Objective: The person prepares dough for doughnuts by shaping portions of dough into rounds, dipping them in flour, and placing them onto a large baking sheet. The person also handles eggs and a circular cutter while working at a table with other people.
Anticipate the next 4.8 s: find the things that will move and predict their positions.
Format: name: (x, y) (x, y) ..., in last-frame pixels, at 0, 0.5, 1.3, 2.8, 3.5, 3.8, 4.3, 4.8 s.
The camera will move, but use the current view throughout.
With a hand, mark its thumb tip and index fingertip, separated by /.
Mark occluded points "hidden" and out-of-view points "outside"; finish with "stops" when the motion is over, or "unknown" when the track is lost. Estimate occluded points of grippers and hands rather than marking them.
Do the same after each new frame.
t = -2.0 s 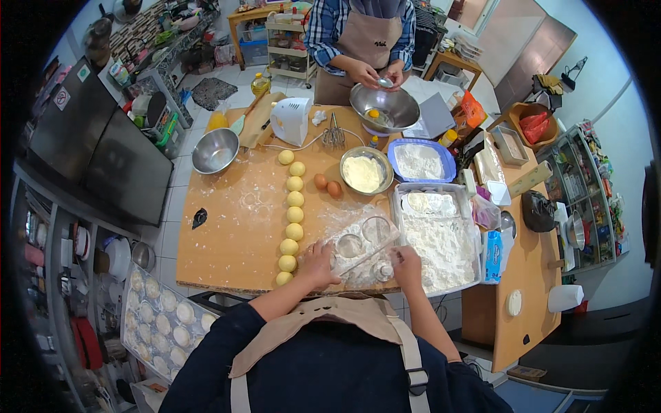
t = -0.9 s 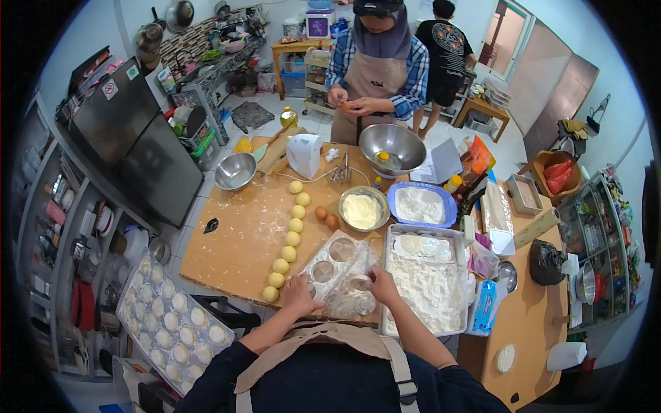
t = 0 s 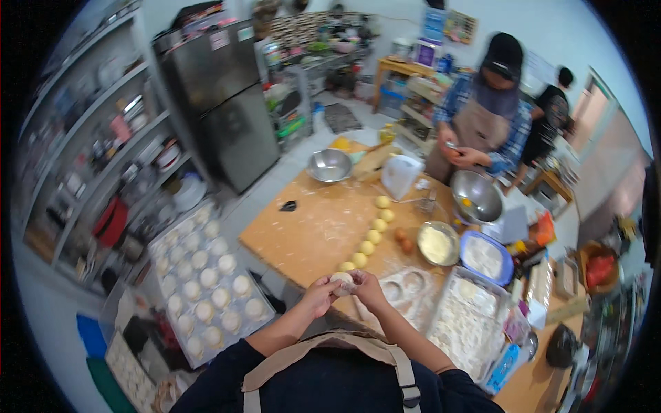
flour-coated dough round: (342, 283) (217, 280) (229, 248) (227, 248) hidden hidden hidden hidden
flour-coated dough round: hidden hidden hidden hidden hidden hidden (444, 331) (453, 343)
left hand: (340, 280)/(343, 276) (214, 282)/(215, 281) (227, 243)/(229, 242) (236, 264)/(227, 243) (242, 255)/(227, 234) (293, 280)/(276, 254) (345, 292)/(334, 263) (354, 294)/(352, 265)
right hand: (343, 284)/(344, 273) (292, 287)/(296, 274) (331, 320)/(338, 311) (326, 318)/(334, 311) (378, 306)/(387, 299) (457, 323)/(465, 318) (441, 334)/(449, 325) (451, 349)/(456, 338)

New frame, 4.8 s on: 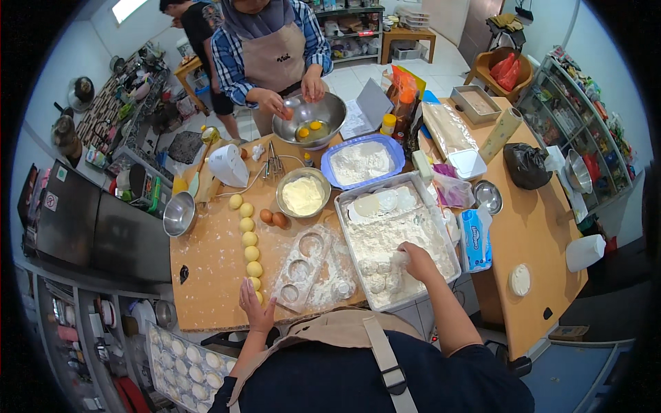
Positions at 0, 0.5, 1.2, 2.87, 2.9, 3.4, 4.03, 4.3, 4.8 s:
small round clear dough press cutter: (344, 289) (344, 289) hidden (302, 269) stops
flour-coated dough round: (401, 258) (406, 252) (310, 266) hidden hidden hidden hidden hidden hidden
left hand: (275, 299)/(249, 281) (309, 304)/(289, 273) (312, 307)/(296, 275) stops
right hand: (404, 265)/(400, 251) (407, 252)/(411, 240) (324, 267)/(318, 253) (318, 265)/(311, 263) stops

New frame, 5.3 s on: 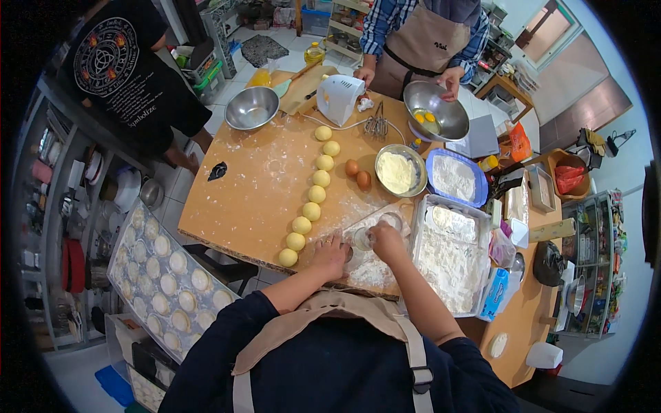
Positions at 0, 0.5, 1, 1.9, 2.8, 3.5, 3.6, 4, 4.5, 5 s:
small round clear dough press cutter: (368, 235) (360, 238) (359, 239) (360, 237) (368, 232) (360, 240) (360, 238) (377, 223) (360, 238) (421, 239)
right hand: (377, 238)/(372, 234) (367, 239)/(364, 239) (367, 242)/(362, 239) (370, 241)/(365, 238) (376, 234)/(369, 230) (368, 242)/(363, 240) (368, 241)/(363, 239) (386, 227)/(379, 219) (370, 242)/(364, 238) (425, 242)/(423, 235)

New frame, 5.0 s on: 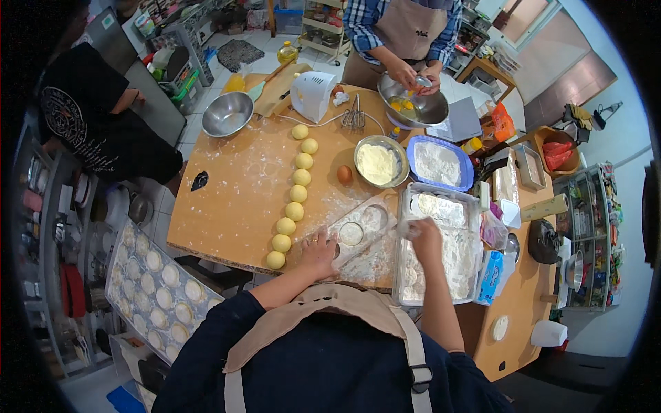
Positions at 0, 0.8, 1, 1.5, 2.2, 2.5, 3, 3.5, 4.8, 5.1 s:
clear plastic three-hole dough mold: (350, 234) (337, 219) (318, 213) (320, 227) (350, 240) stops
small round clear dough press cutter: (409, 229) (454, 267) stops
flour-coated dough round: (350, 234) (350, 234) (347, 233) (355, 243) (353, 246) (291, 259) (166, 292) (156, 280) hidden (146, 284)
left hand: (336, 273)/(334, 235) (327, 266)/(314, 230) (317, 261)/(299, 227) (318, 273)/(299, 237) (345, 241)/(335, 231) (281, 257)/(286, 249) (161, 290)/(162, 286) (153, 275)/(153, 272) unknown
right hand: (414, 232)/(412, 225) (385, 234)/(383, 225) (360, 234)/(356, 224) (365, 245)/(363, 238) (357, 247)/(351, 237) (291, 265)/(284, 247) (275, 249)/(276, 230) (354, 280)/(362, 265) (348, 285)/(356, 270) (347, 285)/(356, 270)

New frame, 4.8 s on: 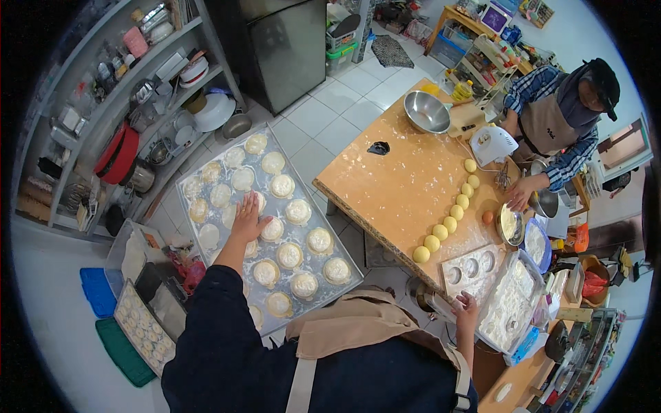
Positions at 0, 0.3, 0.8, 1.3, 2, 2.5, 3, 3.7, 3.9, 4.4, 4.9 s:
small round clear dough press cutter: (511, 324) (511, 324) (511, 324) (511, 324) (511, 324) (511, 324) (511, 324) (511, 324) (511, 324) (508, 326) (480, 272)
flour-coated dough round: hidden hidden hidden hidden (491, 321) (494, 321) (497, 323) (458, 267) stops
right hand: (456, 300)/(463, 292) (455, 300)/(462, 292) (454, 301)/(461, 293) (477, 305)/(482, 301) (487, 321)/(493, 313) (491, 329)/(495, 319) (498, 324)/(500, 318) (457, 271)/(458, 260) (474, 271)/(482, 262) (503, 330)/(510, 325) (478, 280)/(477, 270)

